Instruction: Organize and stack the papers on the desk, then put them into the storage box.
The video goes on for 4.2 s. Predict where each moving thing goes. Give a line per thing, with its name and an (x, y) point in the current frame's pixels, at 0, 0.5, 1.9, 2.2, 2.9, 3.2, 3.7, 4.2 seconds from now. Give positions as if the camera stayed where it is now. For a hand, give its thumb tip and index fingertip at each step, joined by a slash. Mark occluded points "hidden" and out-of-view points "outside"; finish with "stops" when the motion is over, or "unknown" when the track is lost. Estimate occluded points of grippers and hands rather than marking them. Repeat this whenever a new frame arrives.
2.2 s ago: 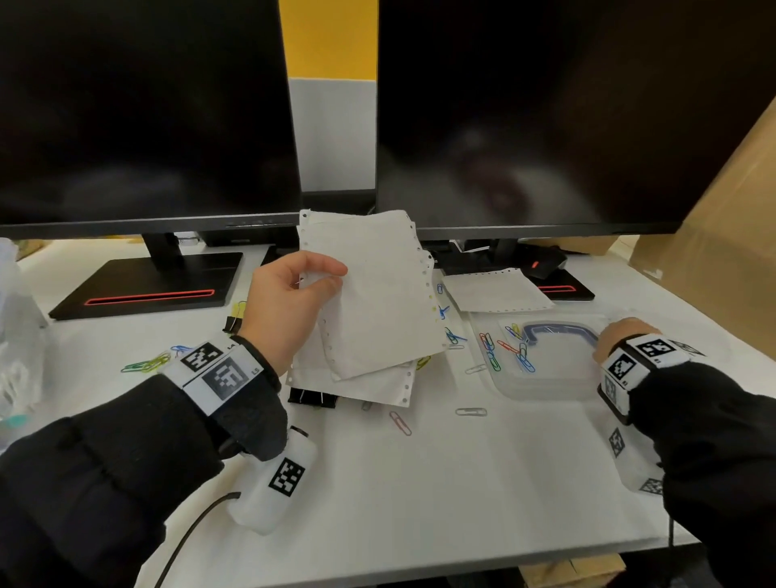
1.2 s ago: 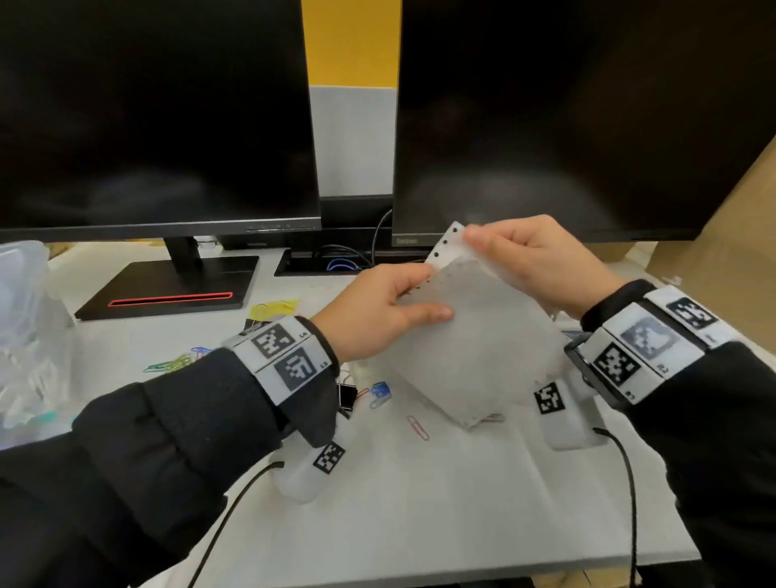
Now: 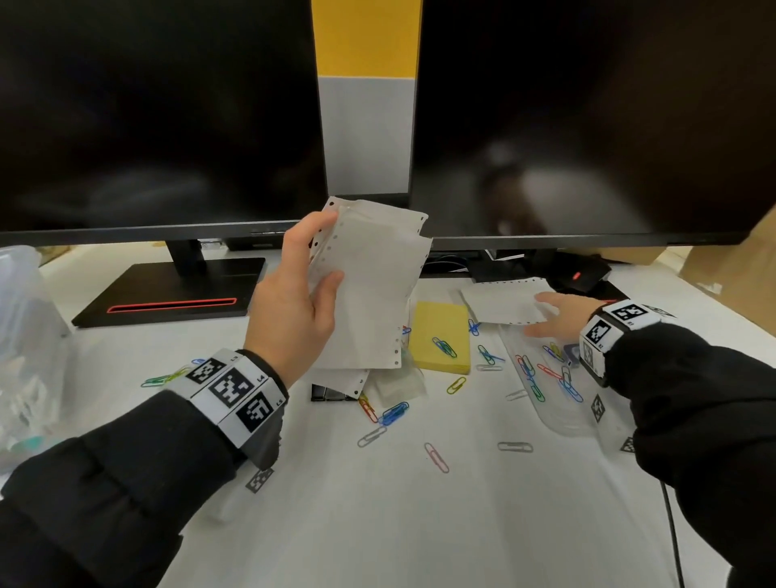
stack of white perforated papers: (366, 289) (374, 296) (531, 239) (527, 248) (482, 234) (382, 289) (347, 396) (348, 392)
white perforated paper sheet: hidden hidden (376, 316) (373, 317) (285, 201) (339, 279) hidden hidden
left hand: (341, 272)/(325, 213) (355, 279)/(324, 219) (366, 324)/(341, 310) (350, 328)/(326, 307) (265, 136)/(273, 137) (292, 261)/(291, 239) (315, 260)/(317, 264) (326, 270)/(311, 265)
right hand: (523, 330)/(542, 295) (511, 353)/(532, 322) (535, 260)/(542, 229) (532, 265)/(542, 235) (488, 256)/(488, 230) (410, 263)/(390, 281) (348, 370)/(340, 319) (355, 348)/(352, 298)

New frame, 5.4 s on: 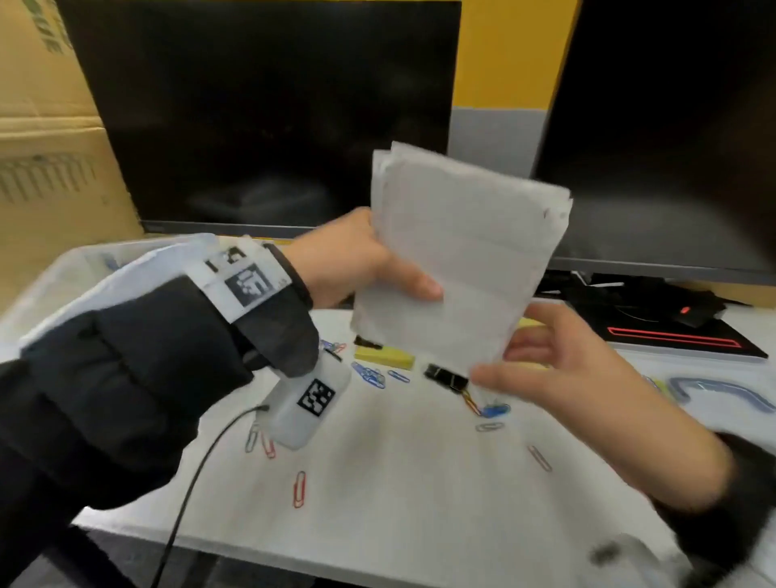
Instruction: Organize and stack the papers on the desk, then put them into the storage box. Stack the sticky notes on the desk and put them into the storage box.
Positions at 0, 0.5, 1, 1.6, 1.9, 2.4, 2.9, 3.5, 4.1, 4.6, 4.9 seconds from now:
square yellow sticky note pad: (384, 354) (384, 354) (384, 354) (384, 354) (384, 354) (384, 354) (396, 349) (409, 344) (424, 341) (414, 340) (427, 291)
rectangular yellow sticky note pad: (529, 325) (529, 325) (529, 325) (529, 325) (529, 325) (529, 325) (529, 325) (531, 347) (525, 338) (556, 319) (554, 307)
clear storage box with black latch: (97, 279) (97, 279) (97, 279) (139, 296) (156, 303) (180, 313) stops

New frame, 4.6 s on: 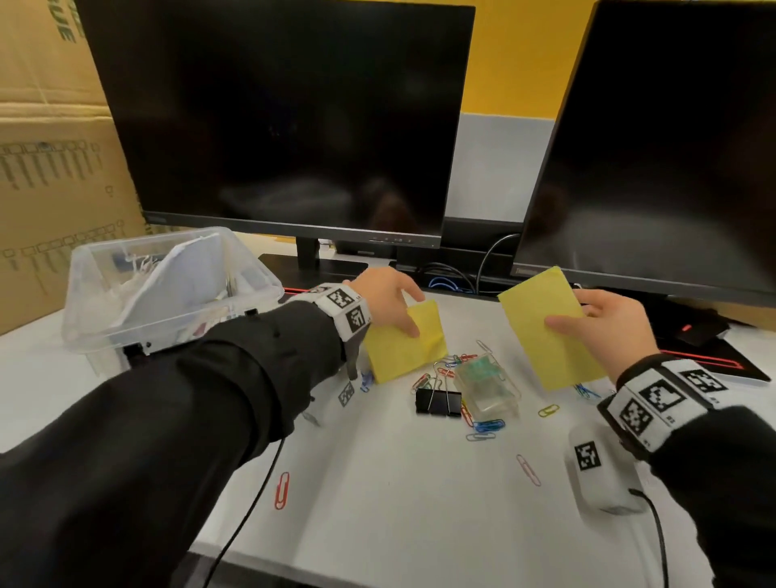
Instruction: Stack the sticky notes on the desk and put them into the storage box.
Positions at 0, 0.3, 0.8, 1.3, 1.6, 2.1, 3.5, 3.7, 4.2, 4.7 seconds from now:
square yellow sticky note pad: (406, 343) (420, 293) (498, 322) (494, 342) (475, 356) hidden hidden hidden hidden (141, 302)
rectangular yellow sticky note pad: (552, 329) (547, 315) (497, 331) (496, 338) (480, 356) hidden hidden hidden hidden hidden
left hand: (424, 331)/(423, 301) (433, 261)/(423, 275) (487, 281)/(478, 284) (502, 301)/(489, 295) (483, 351)/(472, 284) unknown
right hand: (543, 317)/(558, 296) (548, 312)/(560, 293) (532, 280)/(499, 286) (532, 302)/(514, 298) (479, 333)/(493, 284) unknown

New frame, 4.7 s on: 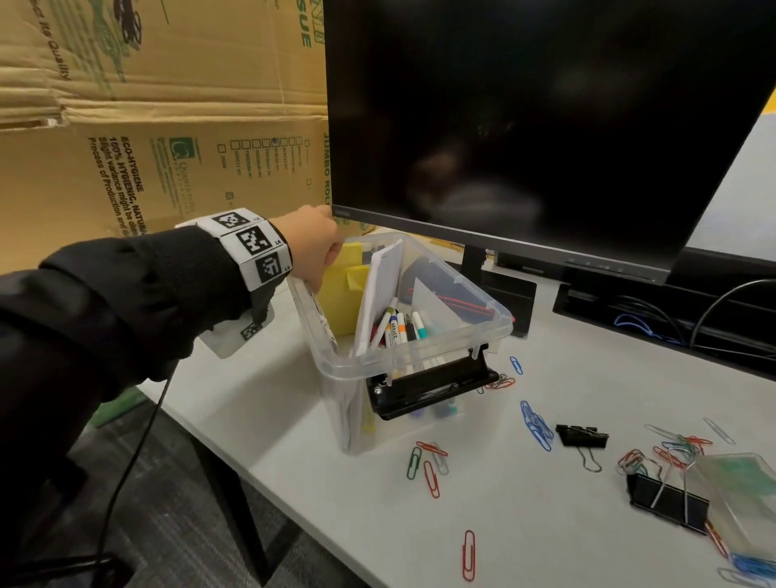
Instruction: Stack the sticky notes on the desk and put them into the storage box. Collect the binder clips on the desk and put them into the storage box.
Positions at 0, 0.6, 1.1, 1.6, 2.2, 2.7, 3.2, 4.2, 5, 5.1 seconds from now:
small black binder clip: (582, 436) (582, 436) (582, 436) (606, 434) (637, 431) (668, 443) (683, 429) (659, 434) (628, 415) (626, 415)
large black binder clip: (668, 501) (668, 501) (668, 501) (668, 501) (668, 501) (668, 501) (668, 501) (722, 472) (677, 421) (674, 425)

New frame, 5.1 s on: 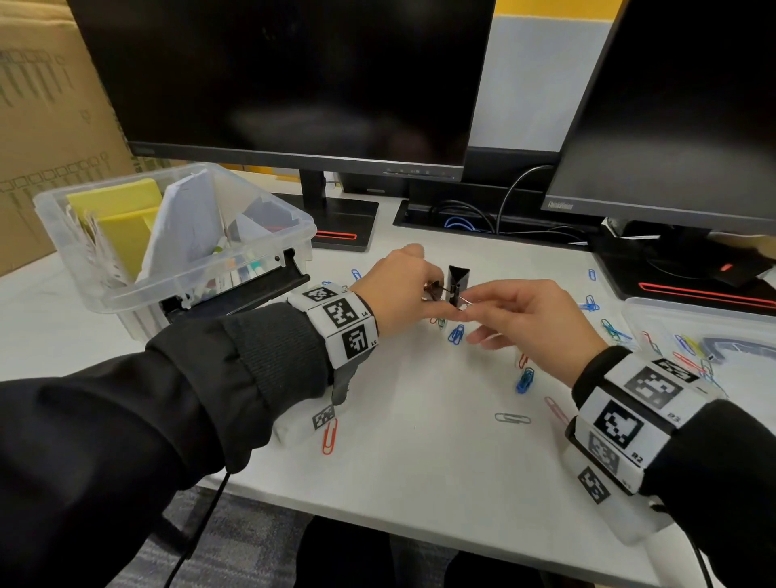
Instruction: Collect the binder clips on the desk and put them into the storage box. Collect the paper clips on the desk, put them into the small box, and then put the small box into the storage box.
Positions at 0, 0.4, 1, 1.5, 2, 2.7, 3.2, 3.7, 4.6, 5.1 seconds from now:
large black binder clip: (457, 285) (470, 286) (489, 290) (505, 294) (504, 310) (525, 304) (540, 293) (360, 290) (191, 287) (191, 287)
left hand: (465, 308)/(439, 295) (471, 319)/(457, 294) (475, 308)/(460, 281) (510, 321)/(474, 309) (477, 306)/(475, 293) (542, 295)/(518, 303) (540, 278)/(504, 278) unknown
right hand: (469, 302)/(454, 296) (494, 287)/(478, 288) (464, 298)/(464, 283) (480, 295)/(493, 303) (503, 317)/(486, 298) (533, 272)/(497, 276) (539, 243)/(517, 253) unknown

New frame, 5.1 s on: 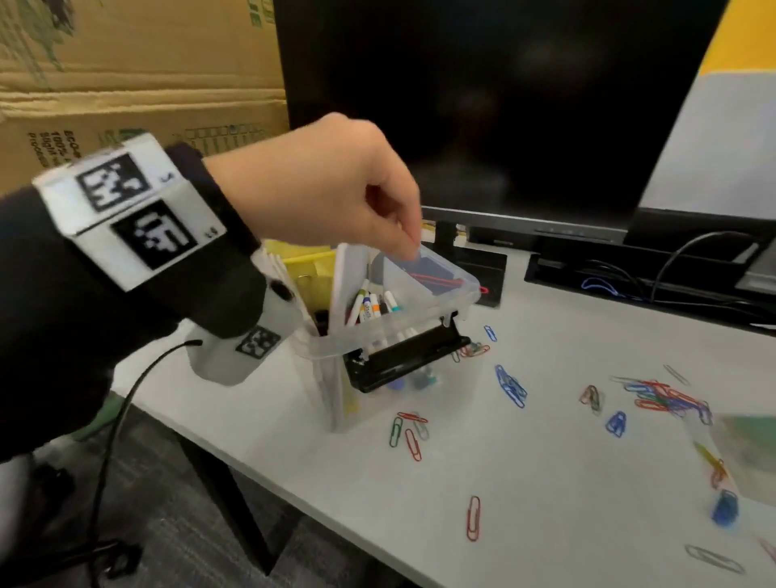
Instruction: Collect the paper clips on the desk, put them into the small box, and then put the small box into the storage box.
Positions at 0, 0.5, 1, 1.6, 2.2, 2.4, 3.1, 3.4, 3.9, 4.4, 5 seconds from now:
small clear box with green label: (746, 455) (746, 455) (746, 455) (746, 455) (747, 445) (741, 437) (724, 404) (719, 421) (703, 422) (707, 421) (699, 405)
bunch of red, green and silver paper clips: (409, 433) (475, 453) (553, 477) (611, 464) stops
pinkish red paper clip: outside outside (749, 538) (742, 533) stops
silver paper clip: hidden outside outside (764, 521) outside stops

